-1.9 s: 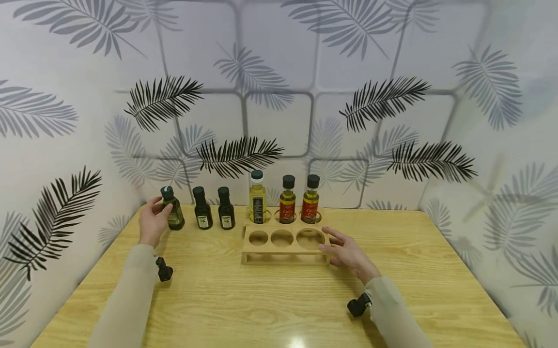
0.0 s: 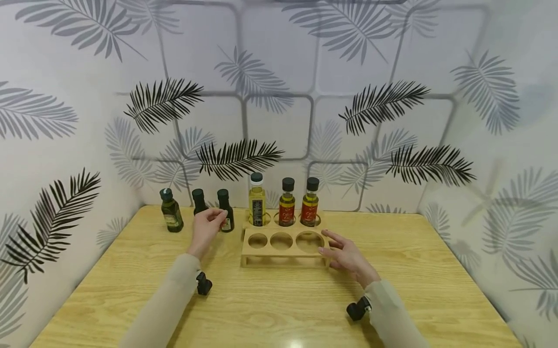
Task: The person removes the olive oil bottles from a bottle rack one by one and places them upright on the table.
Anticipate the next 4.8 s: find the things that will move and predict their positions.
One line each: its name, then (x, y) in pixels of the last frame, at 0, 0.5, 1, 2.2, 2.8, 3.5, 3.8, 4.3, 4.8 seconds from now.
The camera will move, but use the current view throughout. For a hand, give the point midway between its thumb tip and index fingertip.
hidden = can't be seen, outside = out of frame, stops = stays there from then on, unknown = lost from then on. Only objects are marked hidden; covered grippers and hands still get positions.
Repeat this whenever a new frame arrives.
yellow oil bottle with black label: (257, 203) (257, 203) (257, 203) (258, 203) (257, 202) (255, 198) (252, 195) (243, 196) (235, 201)
left hand: (233, 209) (243, 205) (253, 199) (259, 192) (258, 192) (255, 187) (252, 184) (243, 185) (236, 189)

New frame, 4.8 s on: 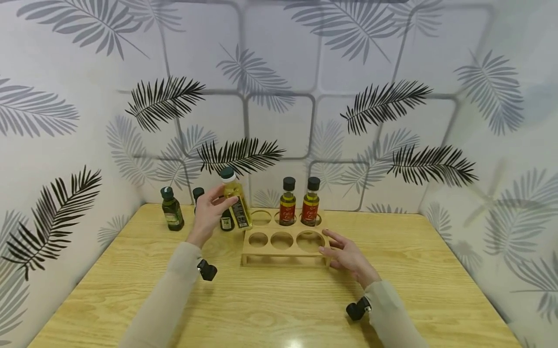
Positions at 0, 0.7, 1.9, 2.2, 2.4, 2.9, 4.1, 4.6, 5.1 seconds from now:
yellow oil bottle with black label: (236, 200) (224, 204) (218, 218) stops
left hand: (236, 188) (224, 193) (221, 203) (221, 203) (221, 203) (222, 204) (228, 205) (246, 211) (255, 209)

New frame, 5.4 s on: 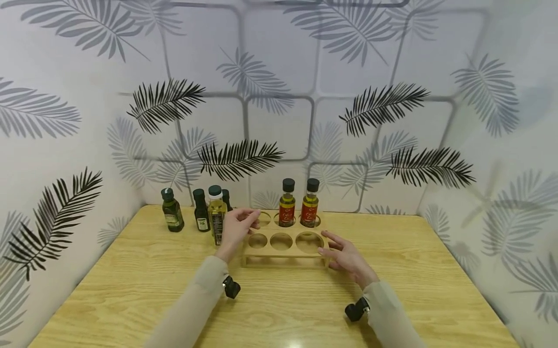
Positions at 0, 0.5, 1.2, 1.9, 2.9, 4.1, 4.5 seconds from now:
oil bottle with red label: (287, 205) (287, 205) (287, 205) (287, 205) (287, 206) (278, 199) (272, 200)
left hand: (263, 209) (271, 208) (281, 201) (287, 199) (291, 198) (280, 188) (275, 188)

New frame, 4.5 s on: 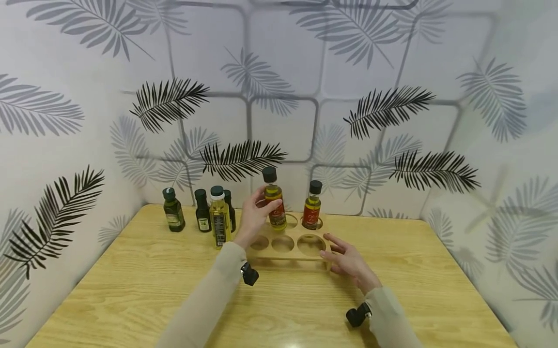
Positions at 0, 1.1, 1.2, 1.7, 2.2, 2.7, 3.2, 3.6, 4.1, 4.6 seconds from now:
oil bottle with red label: (275, 201) (257, 213) (255, 213) (245, 214) (235, 219) (221, 220) (204, 217) (199, 218) (194, 221) (194, 222)
left hand: (278, 190) (262, 196) (260, 197) (250, 200) (240, 206) (227, 207) (212, 204) (206, 205) (200, 208) (200, 210)

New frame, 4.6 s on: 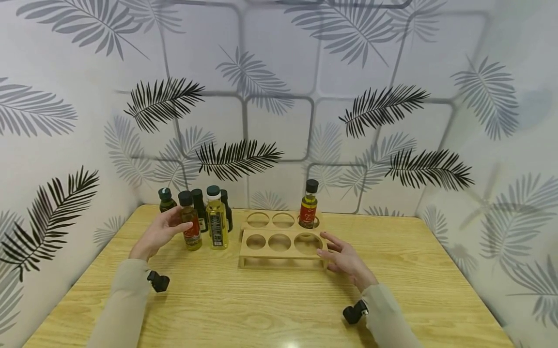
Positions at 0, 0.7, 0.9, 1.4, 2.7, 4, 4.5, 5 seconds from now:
left hand: (196, 210) (196, 210) (196, 210) (194, 207) (211, 214) (252, 218) (259, 213) (269, 211)

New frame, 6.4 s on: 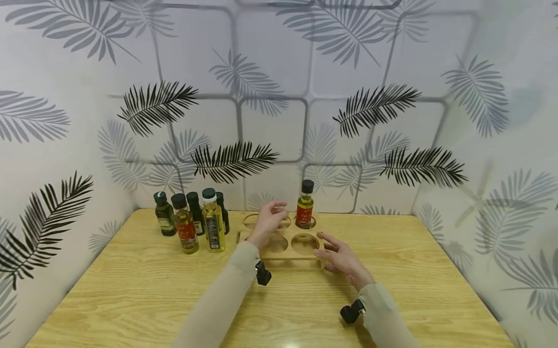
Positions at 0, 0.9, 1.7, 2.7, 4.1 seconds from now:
oil bottle with red label: (304, 207) (304, 207) (305, 207) (304, 200) (250, 217)
left hand: (289, 205) (303, 201) (310, 199) (310, 189) (259, 202)

